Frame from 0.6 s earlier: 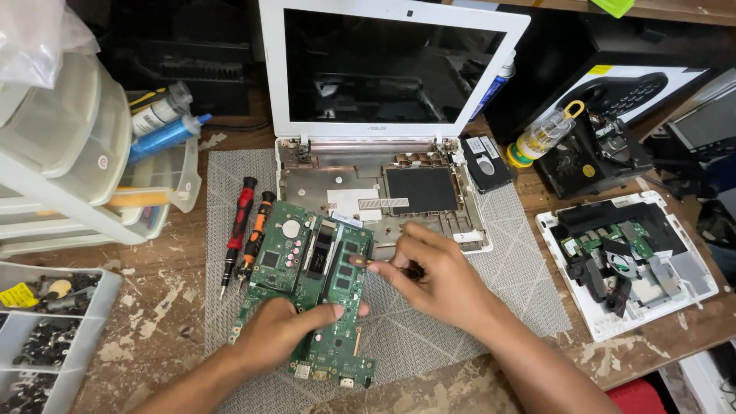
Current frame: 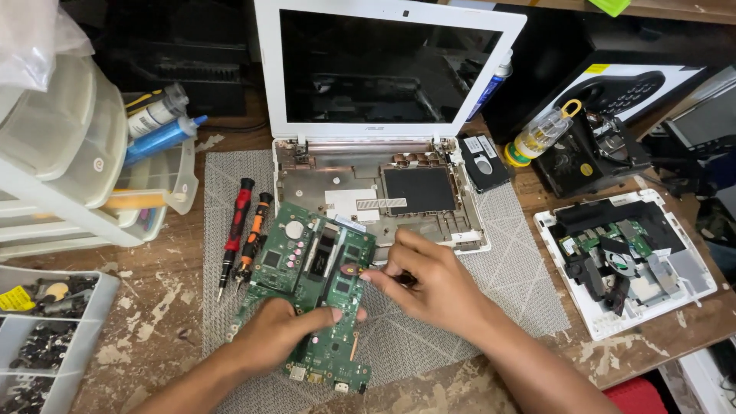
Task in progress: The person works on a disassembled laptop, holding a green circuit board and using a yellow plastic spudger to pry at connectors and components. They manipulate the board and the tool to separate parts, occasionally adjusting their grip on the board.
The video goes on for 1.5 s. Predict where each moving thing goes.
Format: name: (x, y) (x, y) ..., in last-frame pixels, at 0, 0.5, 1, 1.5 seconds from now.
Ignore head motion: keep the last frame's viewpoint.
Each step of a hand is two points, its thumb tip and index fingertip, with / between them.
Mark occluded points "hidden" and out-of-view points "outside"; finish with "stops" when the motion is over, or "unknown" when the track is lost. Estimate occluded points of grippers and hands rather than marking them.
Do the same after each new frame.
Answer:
left hand: (338, 314)/(298, 340) (335, 310)/(308, 341) (338, 312)/(344, 326) (333, 305)/(291, 334)

